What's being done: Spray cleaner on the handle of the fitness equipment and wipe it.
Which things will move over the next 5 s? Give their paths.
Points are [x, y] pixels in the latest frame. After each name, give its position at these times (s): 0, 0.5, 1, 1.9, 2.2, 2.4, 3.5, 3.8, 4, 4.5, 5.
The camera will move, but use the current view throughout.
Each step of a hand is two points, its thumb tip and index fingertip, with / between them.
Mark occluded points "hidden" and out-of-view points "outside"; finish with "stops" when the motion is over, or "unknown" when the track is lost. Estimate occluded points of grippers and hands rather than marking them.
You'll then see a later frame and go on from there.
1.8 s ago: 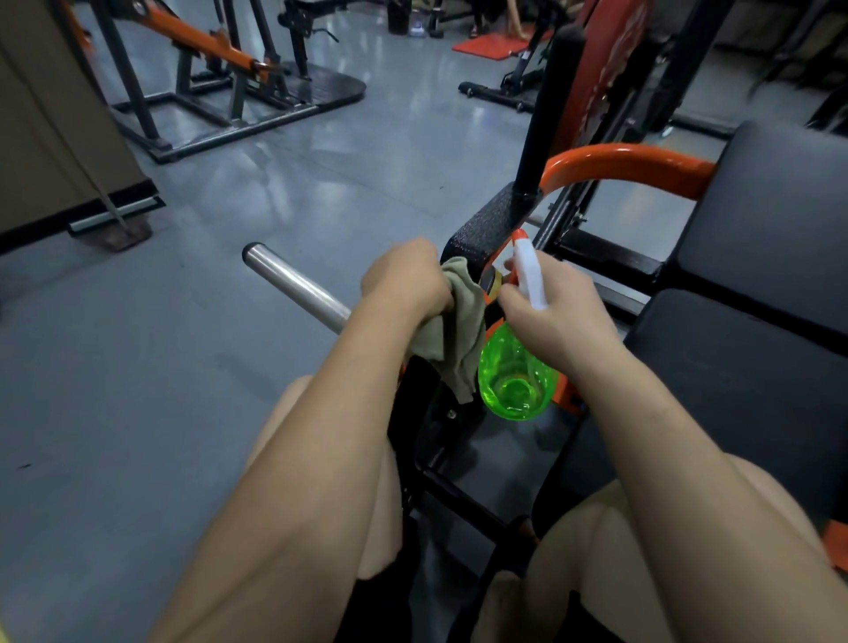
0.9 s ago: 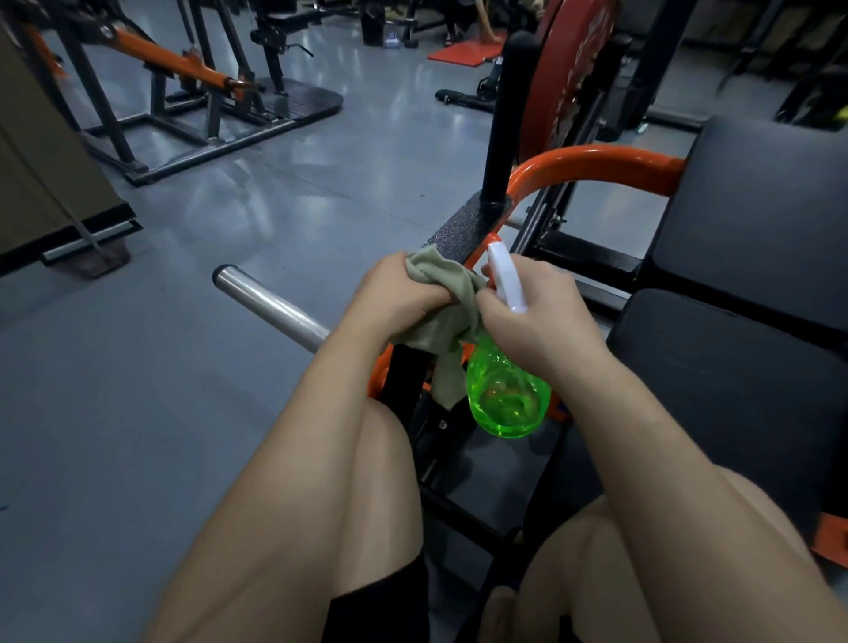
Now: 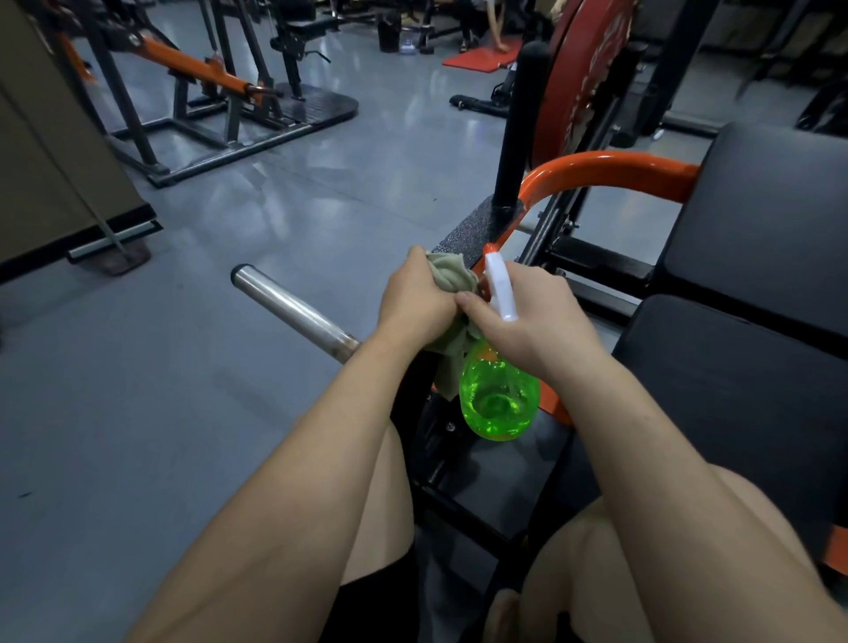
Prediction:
green spray bottle: [500, 377] [512, 382] [514, 381] [514, 381] [519, 387] [520, 388] [513, 412] [511, 429] [505, 428] [455, 448] [419, 452]
pale green cloth: [453, 285] [452, 294] [452, 291] [460, 298] [462, 280] [464, 272] [426, 406] [419, 423] [417, 434] [327, 380] [170, 378]
left hand: [457, 290]/[438, 273] [471, 262]/[466, 273] [460, 262]/[463, 266] [473, 281]/[444, 265] [472, 268]/[440, 264] [472, 262]/[437, 261] [429, 419]/[411, 355] [412, 448]/[385, 386] [397, 439]/[382, 408] [294, 352]/[299, 375] [189, 379]/[186, 369]
right hand: [461, 290]/[496, 307] [479, 292]/[502, 309] [482, 291]/[508, 310] [486, 292]/[501, 305] [488, 296]/[511, 311] [492, 297]/[516, 313] [467, 334]/[500, 344] [454, 364]/[476, 367] [446, 367]/[462, 364] [388, 383]/[395, 389] [368, 372]/[378, 402]

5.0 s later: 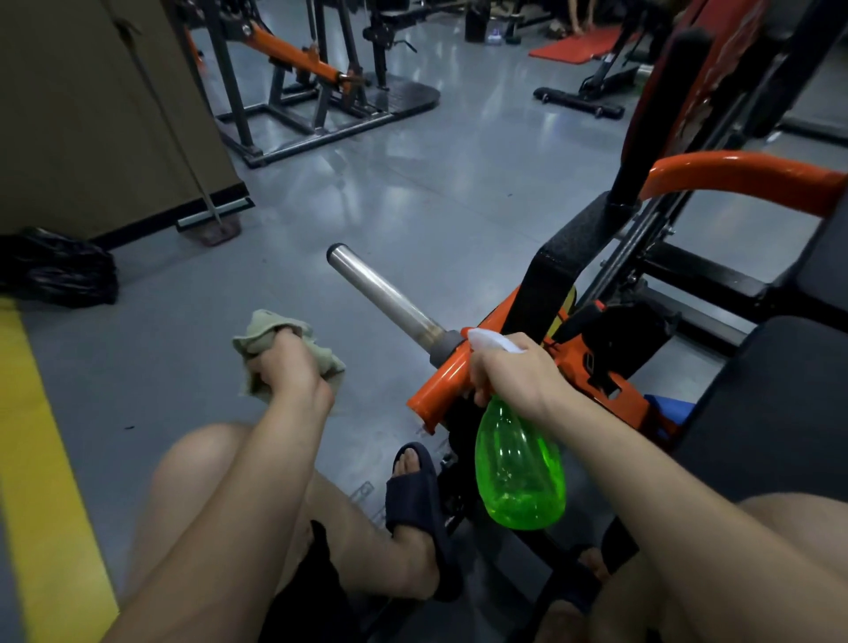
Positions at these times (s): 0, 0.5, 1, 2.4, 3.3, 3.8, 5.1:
green spray bottle: [515, 445] [515, 382] [508, 362] [498, 357] [496, 356] [497, 357] [494, 350]
pale green cloth: [281, 342] [347, 310] [408, 310] [432, 328] [430, 313] [442, 308] [368, 295]
left hand: [296, 345]/[295, 335] [344, 296]/[337, 297] [395, 277]/[399, 322] [448, 298]/[437, 259] [443, 315]/[431, 321] [456, 314]/[451, 313] [381, 333]/[367, 315]
right hand: [471, 360]/[476, 390] [483, 321]/[485, 309] [483, 294]/[498, 295] [481, 272]/[506, 292] [481, 267]/[502, 276] [480, 269]/[506, 288] [482, 269]/[508, 272]

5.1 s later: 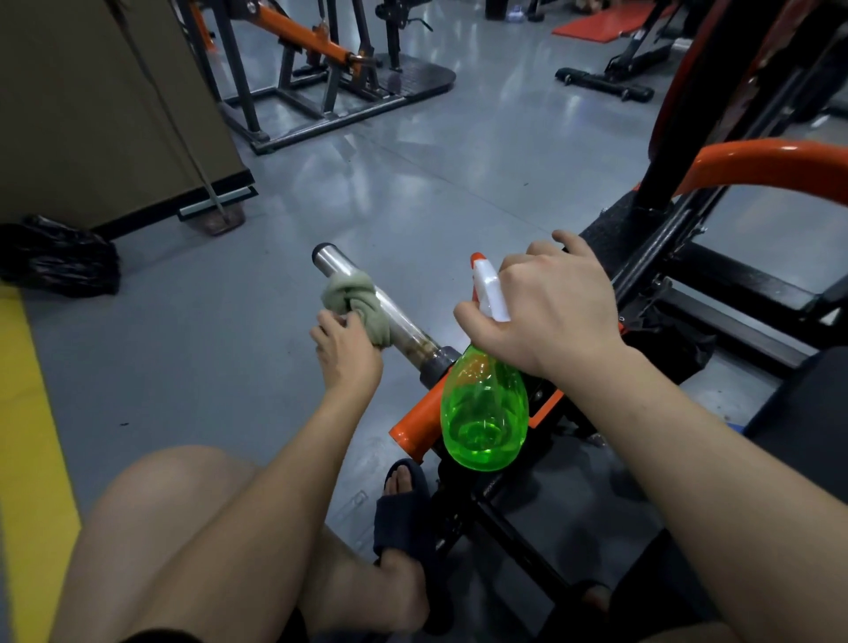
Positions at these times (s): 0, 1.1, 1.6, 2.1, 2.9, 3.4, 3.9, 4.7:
green spray bottle: [484, 390] [476, 380] [476, 381] [476, 381] [474, 378] stops
pale green cloth: [355, 304] [418, 327] [375, 292] [340, 272] [364, 273] [364, 283] [394, 303] [433, 337]
left hand: [369, 346]/[353, 326] [401, 341]/[418, 309] [342, 305]/[364, 272] [321, 287]/[319, 255] [366, 279]/[347, 256] [362, 262]/[355, 276] [380, 286]/[395, 309] [436, 327]/[429, 331]

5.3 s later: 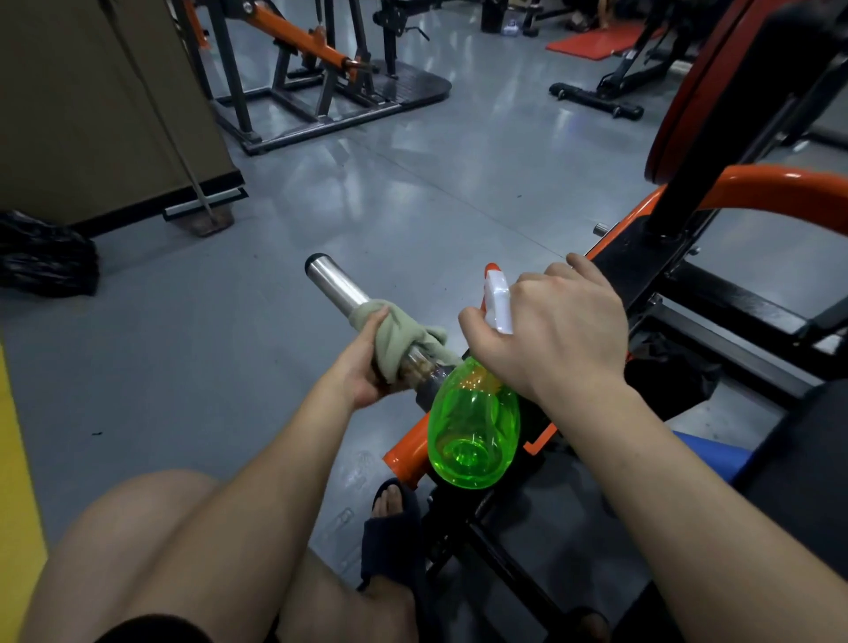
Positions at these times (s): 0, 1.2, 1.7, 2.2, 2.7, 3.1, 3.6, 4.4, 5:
green spray bottle: [474, 403] [470, 410] [474, 411] [473, 412] [475, 408] [476, 406] [478, 409] [471, 404] [487, 424]
pale green cloth: [398, 335] [340, 270] [383, 308] [406, 366] [413, 372] [370, 320] [376, 319] [332, 261] [381, 391]
left hand: [391, 306]/[416, 338] [359, 268]/[309, 240] [368, 284]/[386, 299] [433, 364]/[439, 367] [443, 369]/[448, 380] [392, 298]/[380, 309] [387, 299]/[384, 306] [367, 284]/[358, 262] [382, 408]/[404, 397]
right hand: [486, 301]/[520, 322] [489, 298]/[518, 331] [489, 304]/[512, 325] [482, 318]/[517, 344] [487, 305]/[512, 328] [487, 305]/[513, 330] [486, 303]/[511, 329] [499, 295]/[521, 324] [480, 320]/[523, 339]

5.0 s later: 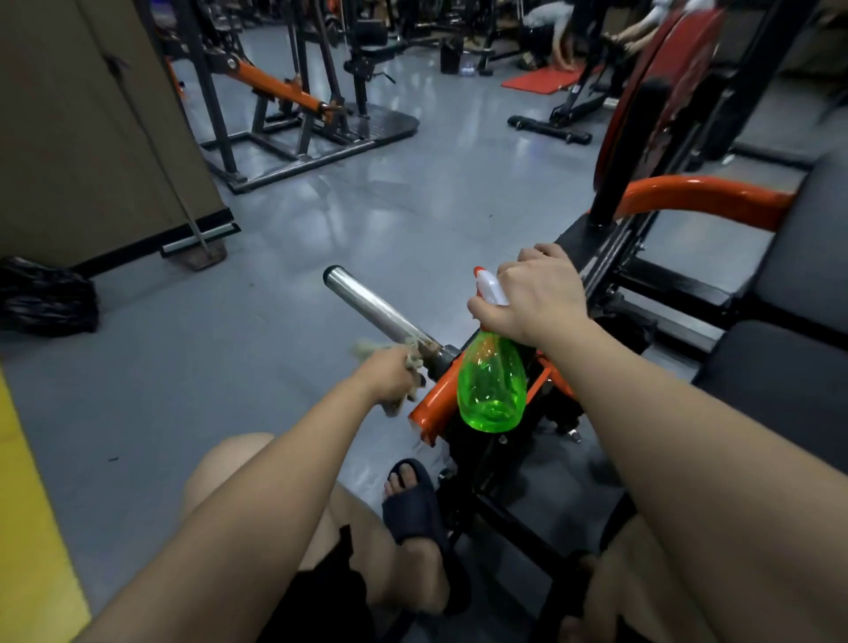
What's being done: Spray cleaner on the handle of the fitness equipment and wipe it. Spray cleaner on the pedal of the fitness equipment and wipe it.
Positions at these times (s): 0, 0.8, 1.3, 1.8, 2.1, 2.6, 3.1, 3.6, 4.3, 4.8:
green spray bottle: [490, 366] [397, 328] [305, 278] outside outside hidden hidden hidden hidden hidden
pale green cloth: [401, 365] [342, 291] [221, 225] outside outside hidden hidden hidden hidden hidden
left hand: [404, 377]/[420, 369] [362, 277]/[367, 285] [224, 206]/[217, 184] outside outside unknown
right hand: [479, 290]/[510, 303] [358, 263]/[368, 276] [236, 190]/[247, 204] outside outside unknown

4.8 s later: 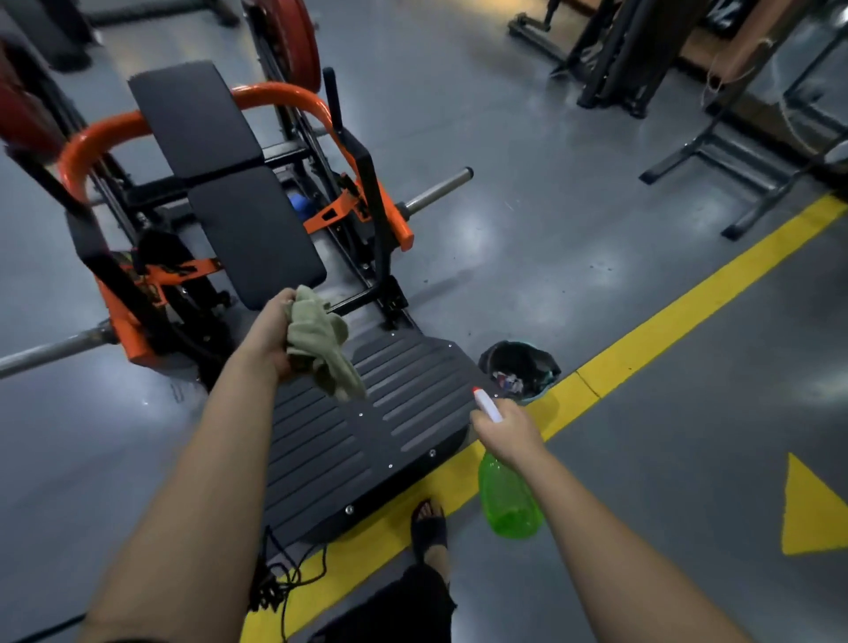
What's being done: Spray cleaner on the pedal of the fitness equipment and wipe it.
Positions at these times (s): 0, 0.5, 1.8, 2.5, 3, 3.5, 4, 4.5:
green spray bottle: [506, 483] [532, 389] [477, 448] [454, 433] [455, 438] stops
pale green cloth: [319, 342] [388, 268] [441, 410] [444, 413] [447, 419] [450, 425] [447, 390] [444, 391]
left hand: [312, 299]/[304, 311] [371, 249]/[361, 255] [450, 407]/[435, 409] [452, 413]/[437, 411] [453, 415]/[437, 411] [450, 413]/[454, 410] [442, 424]/[415, 408] [441, 423]/[415, 408]
right hand: [478, 414]/[490, 429] [517, 352]/[525, 347] [463, 436]/[470, 440] [444, 423]/[453, 429] [453, 434]/[458, 417] [447, 439]/[438, 410] [454, 386]/[457, 370] [450, 385]/[451, 379]

